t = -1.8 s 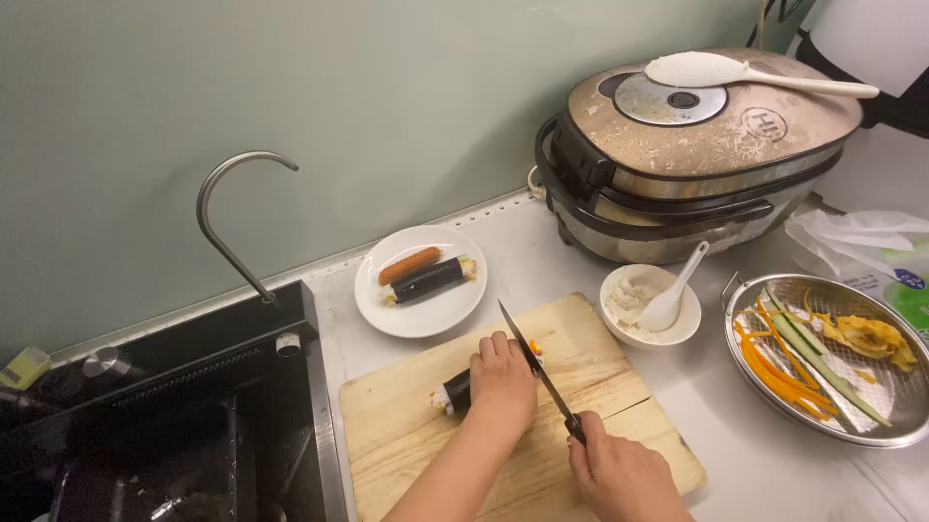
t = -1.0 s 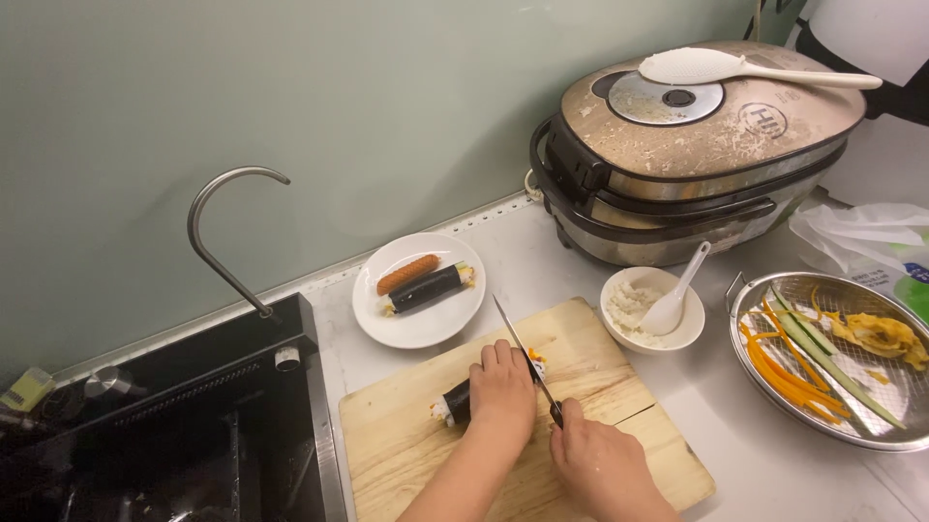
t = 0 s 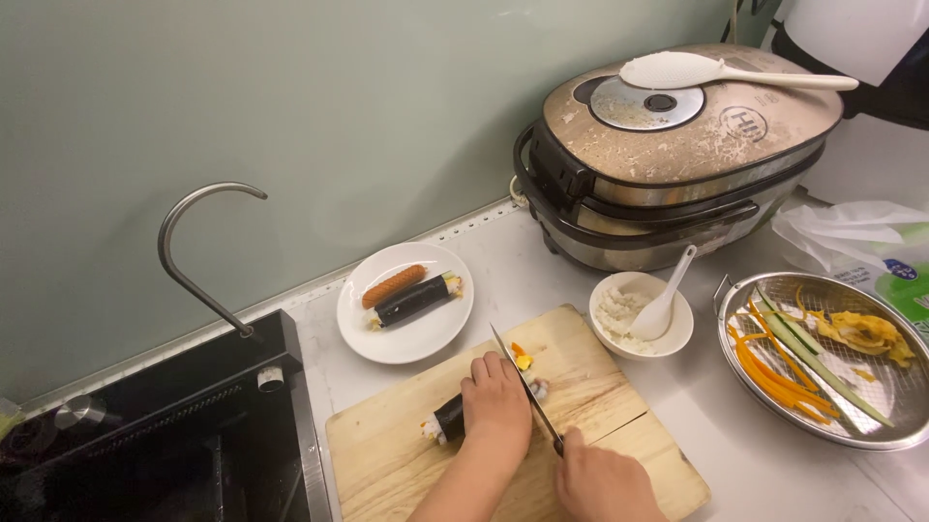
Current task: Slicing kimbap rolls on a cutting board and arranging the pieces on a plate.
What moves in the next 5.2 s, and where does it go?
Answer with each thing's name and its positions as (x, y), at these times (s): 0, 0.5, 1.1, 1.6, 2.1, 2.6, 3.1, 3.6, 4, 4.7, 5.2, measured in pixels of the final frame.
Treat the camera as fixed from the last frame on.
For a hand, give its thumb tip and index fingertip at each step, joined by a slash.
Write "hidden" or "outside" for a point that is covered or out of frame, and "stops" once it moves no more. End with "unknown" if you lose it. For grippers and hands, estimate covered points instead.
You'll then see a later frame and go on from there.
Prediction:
black-handled kitchen knife: (533, 400) (548, 376) (549, 396) (533, 399) (519, 419) (518, 422) (516, 426) (532, 414) (561, 393) (580, 386) (571, 400)
kimbap roll: (469, 409) (482, 382) (440, 436) (470, 415) (454, 429) (450, 432) (449, 434) (450, 433) (416, 440) stops
left hand: (511, 407)/(495, 366) (492, 416)/(474, 374) (431, 429)/(471, 418) (478, 442)/(463, 400) (486, 430)/(474, 393) (489, 427)/(472, 391) (489, 423)/(471, 387) (478, 426)/(464, 391) (493, 410)/(461, 348) (510, 350)/(505, 348) (548, 356)/(543, 353)
right hand: (565, 465)/(583, 457) (576, 441)/(589, 436) (569, 451)/(582, 471) (561, 464)/(579, 465) (550, 484)/(568, 476) (546, 483)/(563, 475) (547, 494)/(567, 484) (569, 479)/(589, 471) (594, 445)/(606, 447) (619, 433)/(617, 396) (601, 424)/(615, 399)

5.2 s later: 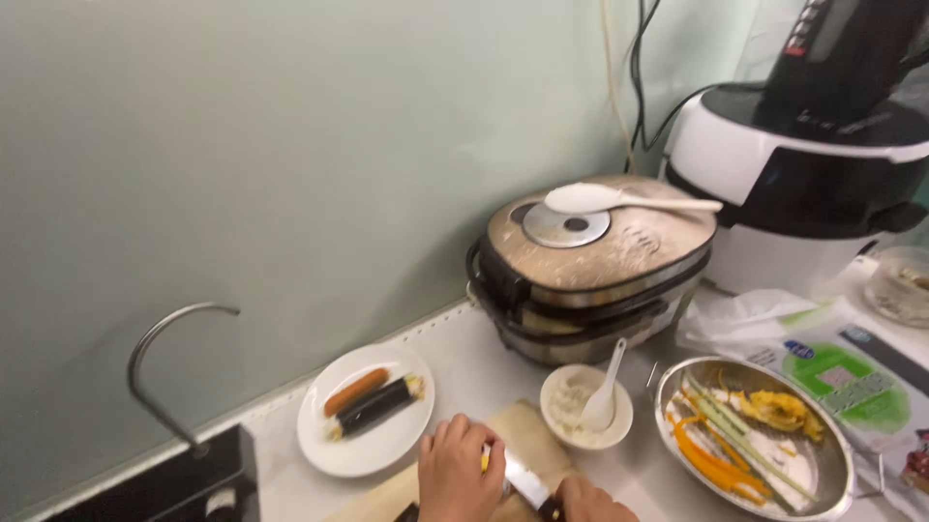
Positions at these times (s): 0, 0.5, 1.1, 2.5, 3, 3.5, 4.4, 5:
white rice paddle: (620, 200) (581, 241) (691, 171) (656, 363) (845, 81) (753, 130) (679, 186) (671, 187)
small white spoon: (605, 391) (605, 391) (605, 391) hidden (838, 83) (828, 89) stops
small white bowl: (586, 407) (586, 407) (586, 407) (586, 407) (616, 342) (644, 281) (591, 215) (564, 209)
rice cooker lid: (601, 236) (601, 236) (628, 209) (505, 132) stops
portion of cooked rice: (570, 403) (570, 403) (570, 403) hidden hidden (671, 250) (635, 220) (634, 240)
left hand: (499, 443)/(494, 441) (576, 343)/(576, 330) (551, 277)/(527, 251) unknown
right hand: (561, 510)/(571, 481) (623, 252)/(611, 223) (671, 191)/(658, 196) (654, 374)/(621, 360) (832, 114)/(850, 114) (799, 152)/(792, 120) (665, 213)/(627, 206) (667, 205)/(638, 205)

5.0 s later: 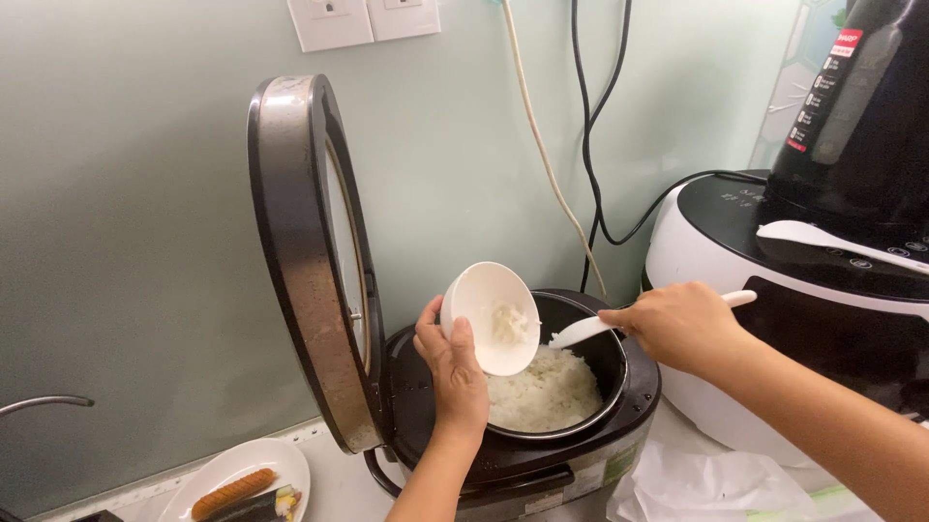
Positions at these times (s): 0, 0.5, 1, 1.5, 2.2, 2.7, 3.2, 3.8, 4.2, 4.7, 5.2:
white rice paddle: (621, 319) (587, 301) (602, 336) (577, 300) (584, 298) (648, 353) (692, 312) (642, 236) (577, 304) (578, 301) (557, 303)
small white bowl: (491, 319) (497, 336) (483, 286) (501, 351) outside outside outside outside stops
rice cooker lid: (318, 265) (318, 265) (318, 265) (318, 265) (318, 265) (318, 265) (318, 265) (528, 324) (527, 351) stops
left hand: (463, 323)/(440, 298) (487, 316)/(460, 297) (503, 304)/(475, 266) (471, 339)/(446, 317) outside outside (361, 494)/(285, 449) (618, 451)/(569, 365) (616, 484)/(599, 396) outside/(496, 441) outside
right hand: (631, 328)/(599, 319) (594, 312)/(570, 293) (597, 332)/(575, 325) (588, 309)/(561, 297) (590, 304)/(571, 294) (647, 357)/(644, 371) (693, 318)/(668, 330) (662, 264)/(655, 233) (589, 325)/(586, 301) (599, 310)/(590, 288) outside

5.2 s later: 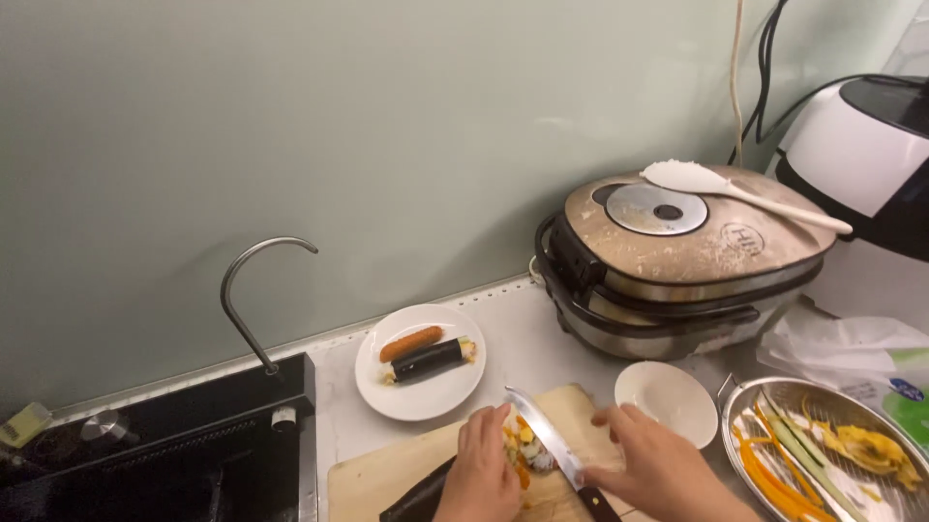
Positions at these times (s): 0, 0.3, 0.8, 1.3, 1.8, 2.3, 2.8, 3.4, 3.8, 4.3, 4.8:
black-handled kitchen knife: (562, 457) (567, 448) (594, 455) (578, 483) (619, 465) (742, 414) (739, 410) (730, 412) (730, 416) (730, 411) (724, 403)
kimbap end trimmings: (525, 447) (523, 438) (539, 445) (528, 453) (571, 410) (660, 413) stops
left hand: (502, 464)/(501, 404) (549, 489)/(502, 408) (564, 477)/(519, 402) (542, 488)/(487, 412) (579, 432)/(554, 382) (656, 401)/(662, 370) (642, 396)/(651, 353) (620, 394)/(623, 351) (624, 415)/(649, 365) (653, 440)/(674, 429) (617, 453)/(636, 442)
right hand: (593, 454)/(600, 411) (600, 508)/(596, 464) (641, 500)/(625, 466) outside/(601, 490) (666, 512)/(640, 480) (786, 448)/(770, 424) (793, 453)/(775, 427) (787, 456)/(764, 427) (783, 457)/(761, 429) (782, 453)/(762, 426) (775, 447)/(756, 418)

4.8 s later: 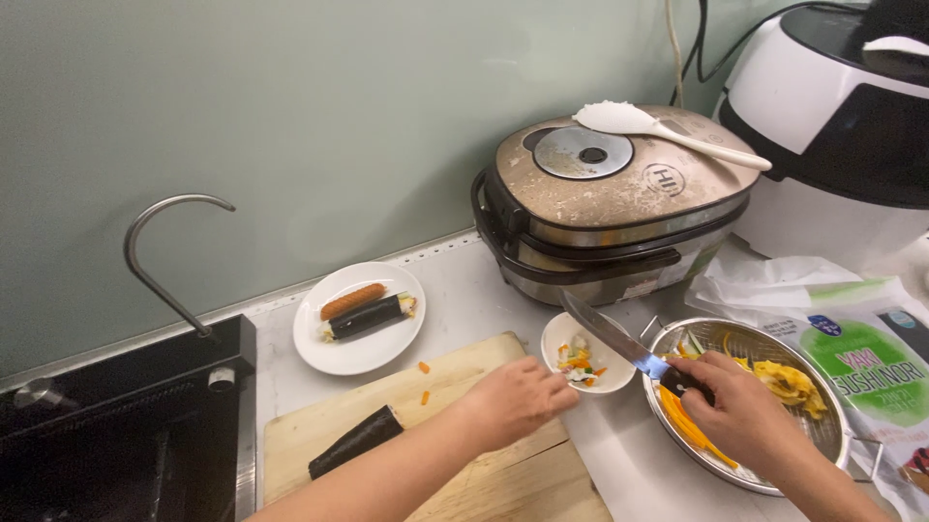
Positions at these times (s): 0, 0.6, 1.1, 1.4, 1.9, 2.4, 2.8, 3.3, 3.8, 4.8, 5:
black-handled kitchen knife: (633, 349) (532, 394) (515, 394) (487, 387) (516, 437) (548, 415) (661, 366) (658, 348) (626, 361) (663, 356) (649, 351)
left hand: (536, 400)/(555, 389) (422, 398)/(445, 365) (418, 400)/(425, 352) (433, 414)/(432, 361) (444, 440)/(426, 398) (473, 397)/(471, 385) (581, 348)/(582, 341) (435, 416)/(462, 400) (425, 443)/(445, 429) (567, 345)/(568, 316) (551, 340)/(550, 316)
right hand: (683, 390)/(671, 364) (583, 430)/(568, 403) (563, 427)/(548, 399) (535, 409)/(520, 386) (572, 441)/(544, 425) (611, 429)/(581, 418) (730, 375)/(712, 365) (727, 366)/(707, 356) (684, 373)/(666, 361) (715, 370)/(700, 357) (712, 371)/(697, 361)

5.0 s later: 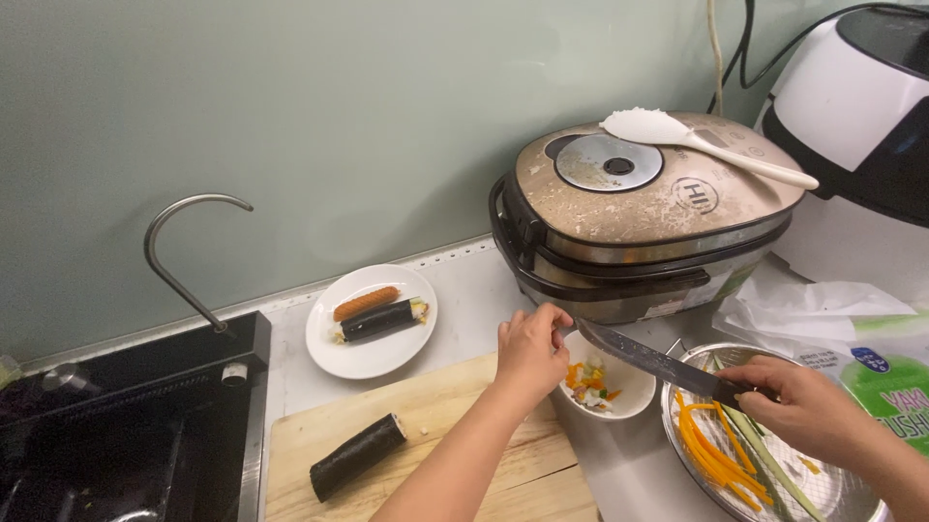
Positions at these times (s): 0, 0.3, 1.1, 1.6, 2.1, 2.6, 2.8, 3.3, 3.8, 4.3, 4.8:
black-handled kitchen knife: (671, 370) (641, 362) (517, 391) (651, 356) (627, 360) (544, 398) (522, 416) (517, 416) (515, 417) (491, 374) (491, 378)
kimbap roll: (359, 457) (359, 457) (359, 457) (359, 457) (359, 457) (381, 443) (377, 442) (464, 400) stops
left hand: (564, 353)/(565, 328) (444, 349)/(434, 357) (437, 423)/(434, 420) (581, 363)/(554, 340) (552, 371)/(562, 358) (423, 454)/(395, 396) (408, 461)/(392, 418) (493, 421)/(477, 377) (495, 417)/(475, 379) (482, 412)/(476, 379) (481, 414)/(474, 381)
right hand: (738, 397)/(722, 384) (686, 400)/(668, 379) (528, 441)/(534, 420) (659, 419)/(666, 393) (643, 425)/(645, 397) (562, 453)/(567, 432) (542, 475)/(543, 450) (539, 488)/(549, 471) (534, 490)/(553, 482) (512, 439)/(530, 445) (513, 443)/(531, 448)

